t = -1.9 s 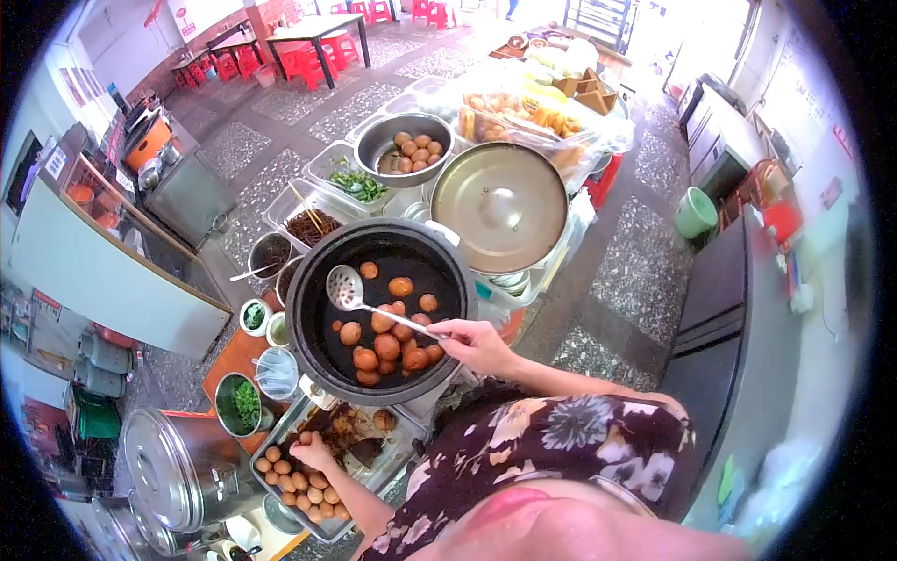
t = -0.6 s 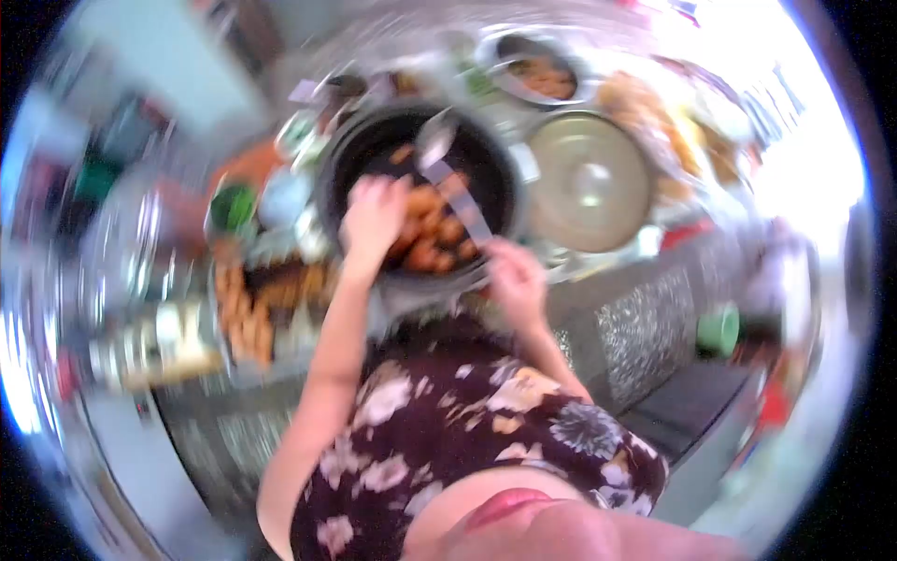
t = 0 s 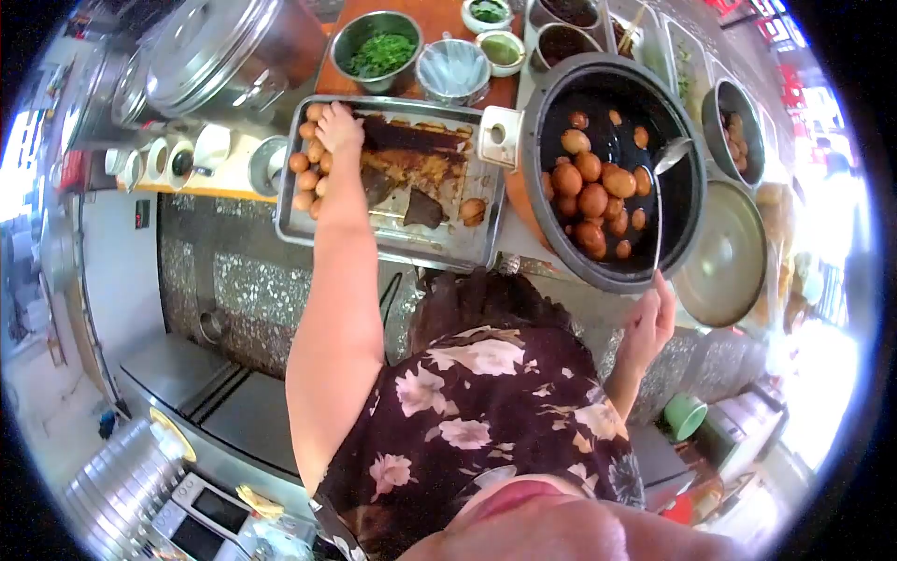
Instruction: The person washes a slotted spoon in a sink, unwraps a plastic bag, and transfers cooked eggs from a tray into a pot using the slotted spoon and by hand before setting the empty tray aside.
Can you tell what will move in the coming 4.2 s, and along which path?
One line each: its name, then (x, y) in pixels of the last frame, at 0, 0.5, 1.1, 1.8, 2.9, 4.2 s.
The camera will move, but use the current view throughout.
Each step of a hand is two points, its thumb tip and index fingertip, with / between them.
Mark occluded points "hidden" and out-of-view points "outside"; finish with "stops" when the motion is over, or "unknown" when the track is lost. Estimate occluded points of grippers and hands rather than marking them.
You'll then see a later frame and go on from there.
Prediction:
metal slotted spoon: (659, 199) (663, 206) (672, 216) (666, 215) (657, 226) (713, 242)
brown cooked egg: hidden (413, 143) (609, 168) (631, 148) hidden hidden
left hand: (361, 119)/(336, 106) (432, 145)/(406, 131) (614, 125)/(629, 156) (638, 160)/(626, 143) (506, 151)/(496, 115) (428, 169)/(410, 150)
right hand: (648, 292)/(657, 272) (652, 290)/(660, 269) (655, 304)/(663, 284) (656, 303)/(666, 284) (637, 313)/(644, 293) (685, 316)/(697, 301)

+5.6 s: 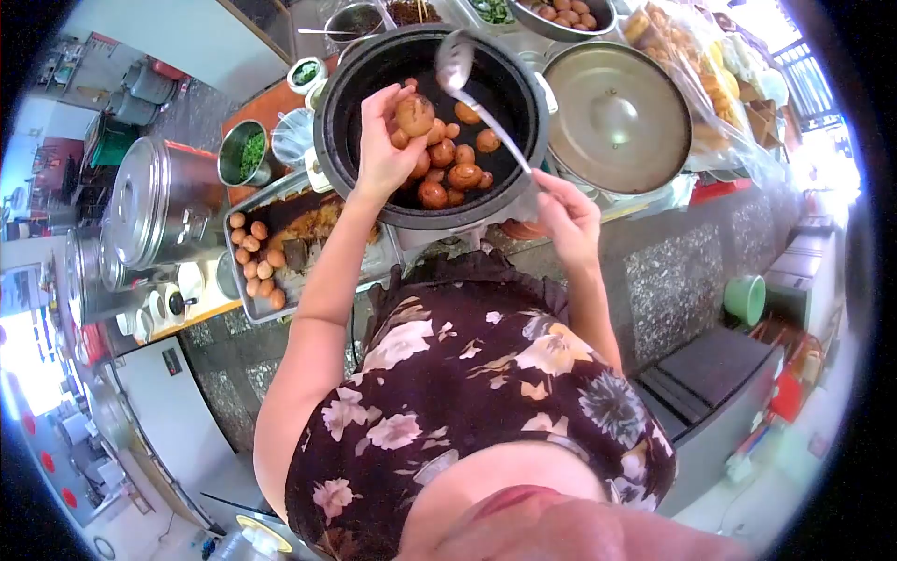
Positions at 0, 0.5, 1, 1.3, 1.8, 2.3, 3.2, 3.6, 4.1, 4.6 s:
metal slotted spoon: (484, 115) (493, 103) (463, 94) (479, 105) (463, 117) (478, 91) (469, 134) (518, 133) (574, 95) (603, 101)
pale brown cooked egg: hidden hidden hidden hidden (388, 124) (415, 104) (415, 104) (415, 104) (415, 104) (423, 66)
brown cooked egg: hidden hidden hidden hidden (264, 250) (264, 250) (394, 114) (477, 114) hidden hidden
left hand: (432, 125)/(398, 86) (430, 135)/(407, 116) (275, 263)/(268, 257) (271, 261)/(257, 254) (382, 143)/(370, 104) (352, 124)/(339, 101) (387, 125)/(383, 107) (454, 90)/(480, 100) (521, 121)/(503, 113) (476, 99)/(474, 66)
right hand: (537, 201)/(533, 177) (532, 184)/(530, 160) (516, 176)/(513, 152) (525, 190)/(522, 166) (518, 204)/(516, 178) (533, 167)/(529, 145) (540, 205)/(533, 182) (576, 207)/(573, 185) (608, 190)/(607, 166) (617, 199)/(625, 174)

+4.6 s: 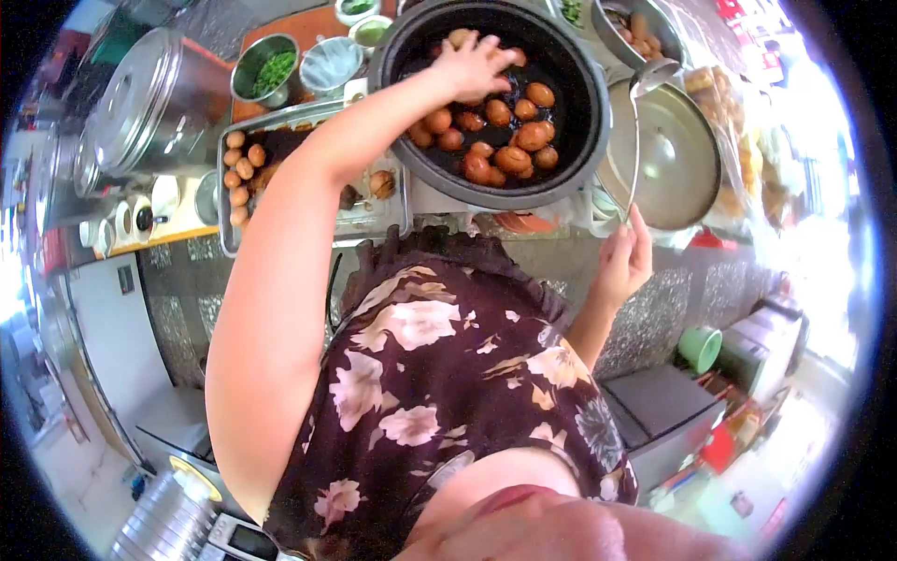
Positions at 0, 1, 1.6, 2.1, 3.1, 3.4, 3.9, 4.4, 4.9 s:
metal slotted spoon: (636, 133) (637, 153) (606, 130) (493, 80) (502, 115) (485, 124) (523, 76) (542, 95) (460, 119)
brown cooked egg: (256, 156) (256, 156) (256, 156) (291, 138) (433, 88) (422, 86) hidden hidden hidden
brown cooked egg: (244, 168) (244, 168) (244, 168) (244, 168) (244, 168) (244, 168) (244, 168) (275, 140) (418, 82)
left hand: (507, 88)/(516, 56) (520, 89)/(524, 65) (445, 109)/(445, 90) (272, 147)/(246, 143) (415, 57)/(450, 65) (416, 66)/(446, 85) (286, 117)/(271, 117) (286, 139)/(272, 130) (395, 55)/(433, 62)
right hand: (620, 228)/(634, 207) (617, 247)/(631, 226) (602, 225)/(610, 202) (527, 175)/(529, 150) (532, 207)/(533, 184) (528, 213)/(528, 190) (548, 178)/(553, 151) (567, 191)/(571, 167) (518, 207)/(522, 182)

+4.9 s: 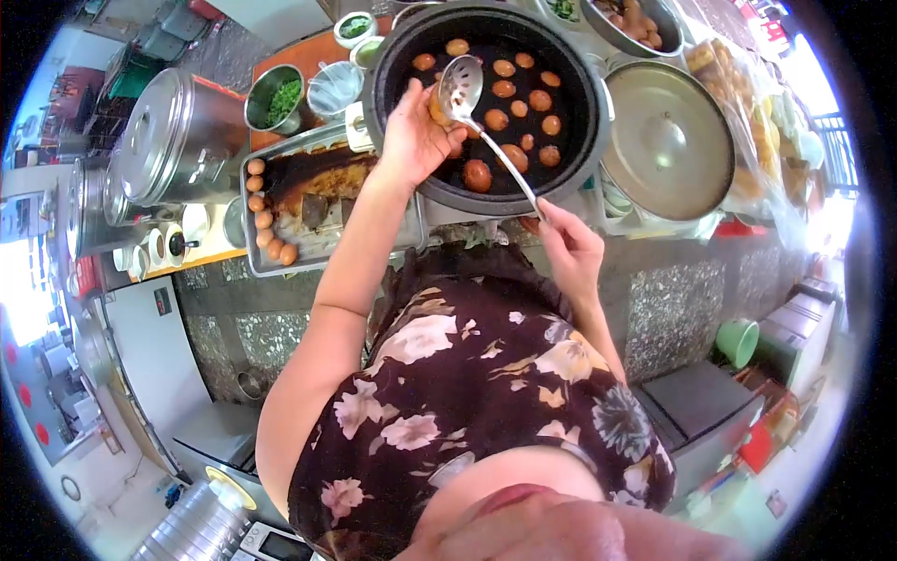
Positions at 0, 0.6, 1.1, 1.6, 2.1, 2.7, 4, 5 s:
metal slotted spoon: (488, 140) (586, 120) (571, 75) (557, 104) (547, 134) (595, 73) (546, 106) (607, 88)
brown cooked egg: (287, 254) (287, 254) (333, 196) (460, 73) (505, 86) hidden hidden hidden
dark spice bags: (328, 210) (328, 210) (328, 210) (328, 210) (328, 210) (328, 210) (328, 210) (342, 190)
left hand: (416, 80)/(455, 85) (499, 126)/(478, 127) (308, 248)/(287, 243) (437, 74)/(452, 58) (488, 63)/(515, 82) (328, 177)/(302, 184) (487, 63)/(459, 68) (341, 191)/(324, 187)
right hand: (551, 224)/(553, 199) (600, 225)/(606, 198) (601, 175)/(598, 147) (582, 214)/(580, 188) (601, 217)/(599, 193) (632, 169)/(627, 145) (589, 196)/(588, 172) (627, 185)/(631, 160)

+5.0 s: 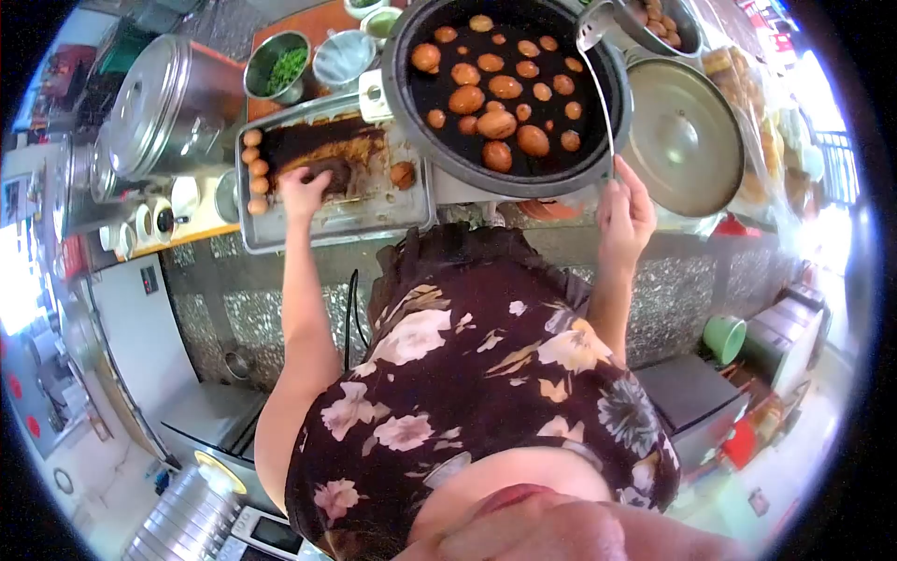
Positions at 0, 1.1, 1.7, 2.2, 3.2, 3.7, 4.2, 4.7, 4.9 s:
metal slotted spoon: (598, 87) (600, 63) (558, 61) (568, 90) (580, 74) (597, 90) (570, 105) (585, 111) (629, 84)
brown cooked egg: (258, 205) (258, 205) (269, 198) (478, 60) (490, 67) (490, 67) hidden hidden hidden
brown cooked egg: (259, 185) (259, 185) (259, 185) (259, 185) (259, 185) (297, 171) (532, 58) (535, 40) (538, 72)
dark spice bags: (328, 175) (603, 82) stops
left hand: (327, 177)/(310, 172) (532, 90)/(518, 46) (292, 195)/(271, 198) (454, 48)/(467, 40) (332, 71)/(319, 65) (311, 170)/(297, 164) (504, 48)/(514, 33) (513, 20)/(547, 44) (543, 48)/(507, 38)
right hand: (612, 187)/(618, 161) (623, 172)/(623, 145) (599, 157)/(596, 133) (584, 189)/(588, 165) (608, 176)/(610, 150) (624, 184)/(626, 160) (619, 193)/(620, 168) (613, 197)/(615, 174) (642, 180)/(649, 155)

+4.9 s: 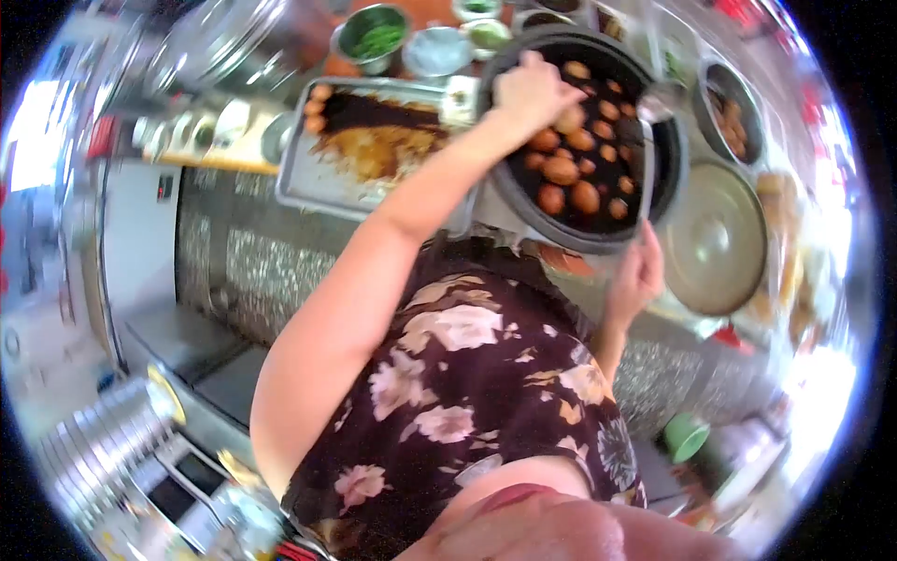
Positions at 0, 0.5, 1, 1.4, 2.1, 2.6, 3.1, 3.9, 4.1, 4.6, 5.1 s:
metal slotted spoon: (648, 151) (651, 160) (601, 160) (636, 168) (651, 159) (642, 157) (615, 162) (650, 197) (646, 209) (677, 167) (661, 176)
brown cooked egg: (568, 118) (589, 127) hidden hidden hidden hidden hidden hidden hidden hidden hidden
brown cooked egg: (314, 123) (321, 125) (469, 94) (569, 106) (539, 90) (543, 88) (543, 88) hidden hidden hidden hidden
brown cooked egg: (314, 107) (314, 107) (314, 107) (314, 107) (314, 107) (329, 109) (506, 106) (609, 111) hidden hidden hidden
brown cooked egg: (321, 93) (321, 93) (321, 93) (321, 93) (321, 93) (321, 93) (321, 93) (321, 93) (321, 93) (321, 93) (378, 132)
left hand: (579, 97)/(550, 79) (347, 112)/(311, 120) (497, 110)/(482, 68) (569, 93)/(586, 86) (540, 101)/(524, 80) (347, 104)/(325, 102) (510, 112)/(491, 79) (625, 97)/(645, 127) (659, 130)/(645, 149) (374, 72)/(358, 60) (393, 136)/(381, 115)
right hand: (633, 245)/(647, 224) (646, 246)/(656, 227) (609, 260)/(618, 235) (626, 268)/(635, 244) (647, 256)/(656, 232) (641, 251)/(649, 231) (621, 268)/(628, 245) (643, 287)/(655, 269) (644, 297)/(658, 280) (661, 259)/(674, 238) (654, 264)/(664, 243)

